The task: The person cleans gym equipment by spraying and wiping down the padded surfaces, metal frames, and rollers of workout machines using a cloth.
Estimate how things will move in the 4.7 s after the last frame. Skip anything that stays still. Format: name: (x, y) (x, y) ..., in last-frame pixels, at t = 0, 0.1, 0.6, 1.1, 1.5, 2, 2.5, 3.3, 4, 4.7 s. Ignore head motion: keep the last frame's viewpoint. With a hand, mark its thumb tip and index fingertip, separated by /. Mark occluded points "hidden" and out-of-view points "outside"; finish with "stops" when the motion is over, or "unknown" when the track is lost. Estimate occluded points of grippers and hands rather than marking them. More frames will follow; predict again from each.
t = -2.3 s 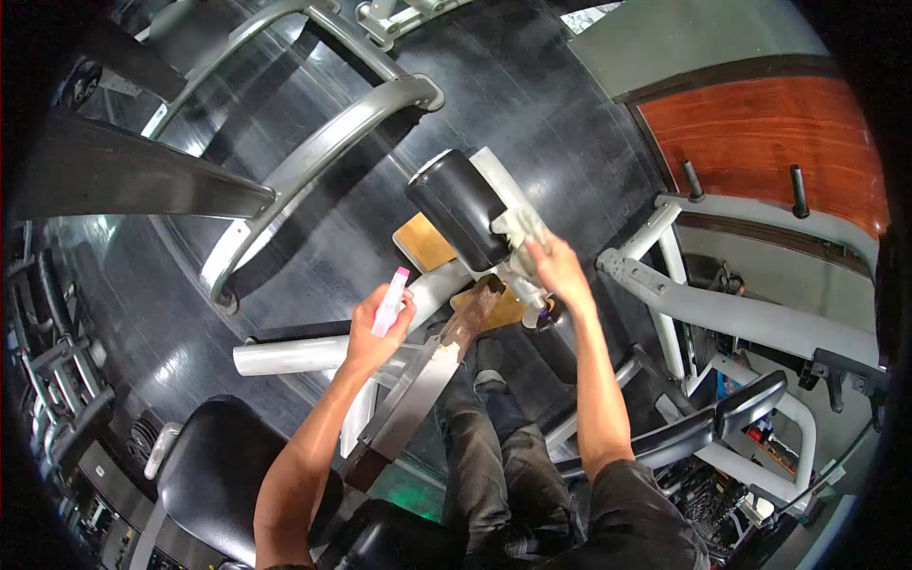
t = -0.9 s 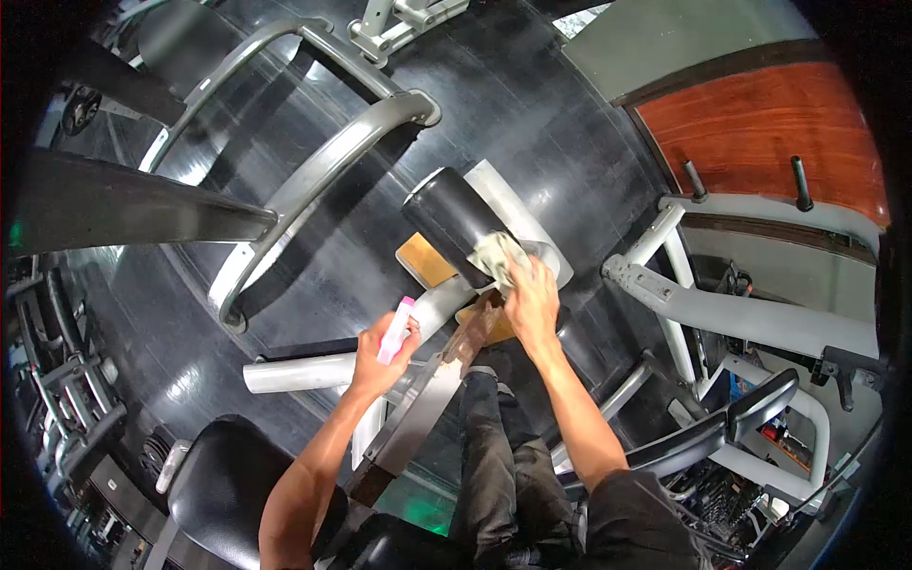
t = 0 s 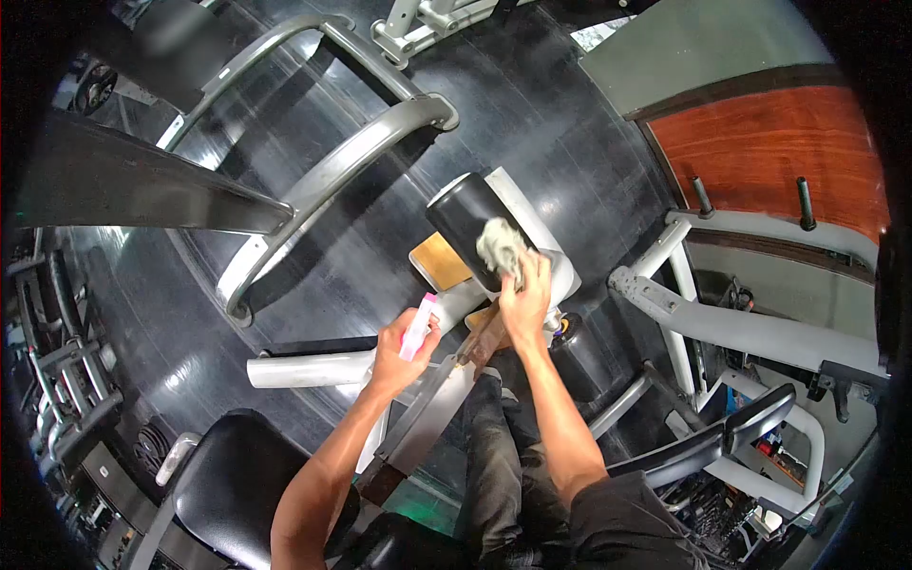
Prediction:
crumpled beige cleaning cloth: (500, 248) (499, 209) (454, 192) (542, 249) (455, 193) (532, 219) (488, 249) (481, 230) (472, 224) (457, 205)
right hand: (511, 269)/(519, 246) (507, 233)/(518, 211) (469, 211)/(454, 179) (552, 265)/(553, 244) (480, 215)/(464, 183) (538, 246)/(542, 214) (512, 271)/(491, 239) (502, 255)/(484, 224) (490, 249)/(472, 218) (473, 228)/(458, 198)

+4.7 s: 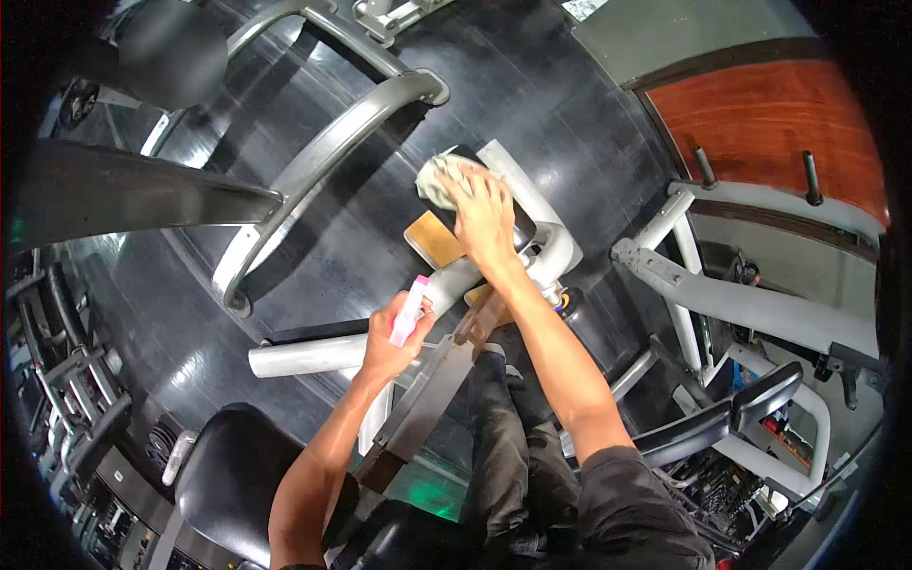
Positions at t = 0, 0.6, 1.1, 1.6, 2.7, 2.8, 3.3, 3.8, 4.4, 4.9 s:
crumpled beige cleaning cloth: (443, 180) (447, 155) (522, 237) (503, 207) (535, 244) (520, 236) (461, 182) (457, 147) (533, 208) (488, 224)
right hand: (462, 203)/(444, 172) (468, 183)/(453, 151) (540, 256)/(531, 228) (501, 239)/(510, 200) (539, 260)/(547, 236) (531, 242)/(545, 223) (440, 204)/(461, 150) (451, 165)/(462, 128) (526, 213)/(529, 181) (498, 261)/(476, 233)

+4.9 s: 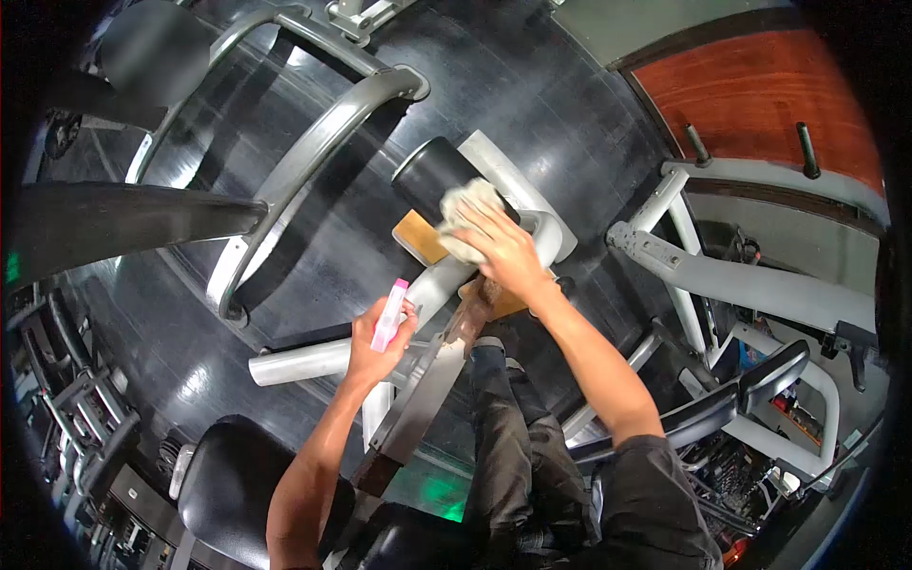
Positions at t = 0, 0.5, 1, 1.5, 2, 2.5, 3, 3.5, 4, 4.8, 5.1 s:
pink and white spray bottle: (389, 316) (386, 314) (387, 315) (387, 317) (391, 318) (394, 320) (390, 321) (388, 319) (448, 354) (575, 552) outside
crumpled beige cleaning cloth: (467, 218) (416, 157) (500, 228) (426, 207) (471, 138) (510, 216) (409, 132) (481, 161) (504, 223) (625, 441) (668, 497)
left hand: (413, 316)/(411, 307) (410, 311)/(407, 305) (410, 316)/(407, 306) (409, 313)/(407, 307) (410, 316)/(408, 308) (412, 318)/(408, 309) (413, 316)/(409, 308) (412, 318)/(410, 312) (480, 349)/(475, 340) (596, 539)/(594, 537) outside
right hand: (482, 255)/(455, 228) (421, 177)/(409, 147) (513, 247)/(496, 211) (437, 235)/(418, 226) (461, 140)/(467, 111) (505, 212)/(506, 192) (411, 149)/(405, 124) (475, 154)/(481, 161) (506, 242)/(500, 214) (647, 423)/(617, 414) (692, 486)/(670, 474)

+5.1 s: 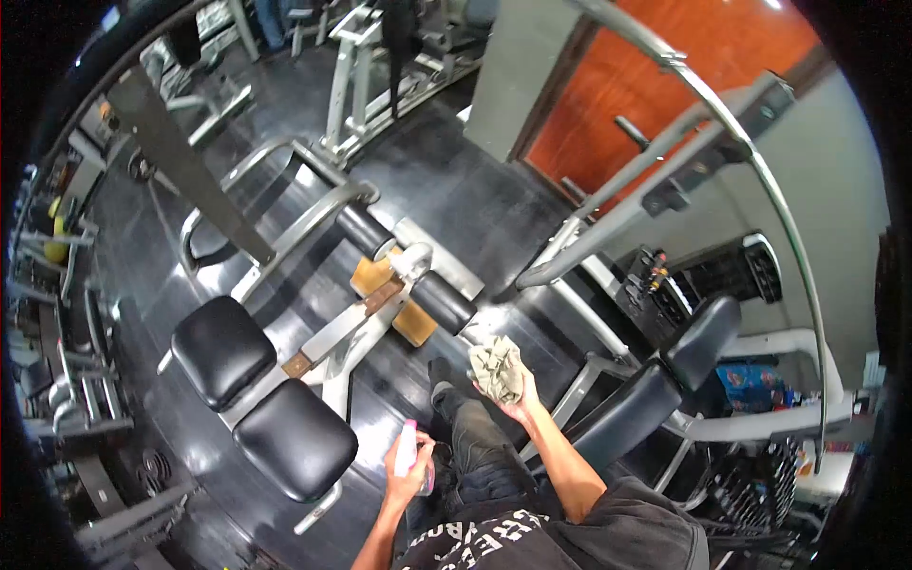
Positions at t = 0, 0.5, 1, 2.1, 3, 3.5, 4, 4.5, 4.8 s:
pink and white spray bottle: (409, 452) (434, 479) (535, 354) (581, 155) (484, 9) outside outside outside outside
crumpled beige cleaning cloth: (497, 369) (592, 433) (649, 354) (705, 213) (648, 79) (635, 45) (645, 41) (649, 50) (626, 32)
left hand: (430, 442)/(427, 436) (459, 468)/(456, 457) (558, 346)/(556, 330) (597, 149)/(581, 119) (498, 2)/outside outside outside outside outside
right hand: (513, 350)/(488, 344) (622, 432)/(598, 404) (663, 342)/(657, 327) (716, 216)/(700, 190) (662, 80)/(649, 74) (653, 47)/(637, 41) (662, 44)/(645, 36) (666, 54)/(652, 46) (644, 35)/(632, 28)

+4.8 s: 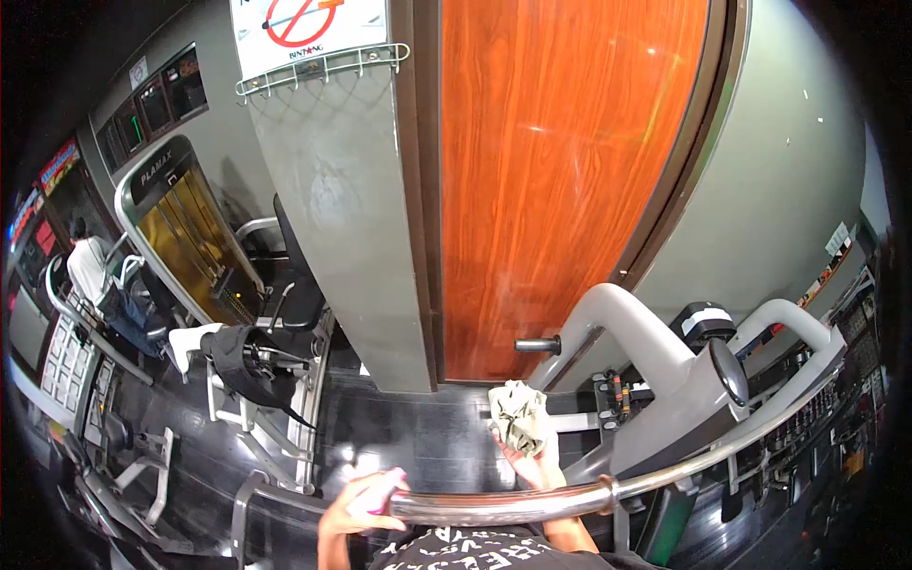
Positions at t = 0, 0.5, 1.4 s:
pink and white spray bottle: (373, 496) (396, 488) (412, 466)
crumpled beige cleaning cloth: (519, 416) (474, 429) (499, 417)
left hand: (407, 527)/(402, 486) (401, 530)/(422, 476) (402, 494)/(440, 465)
right hand: (540, 401)/(519, 389) (498, 427)/(480, 410) (522, 428)/(518, 404)

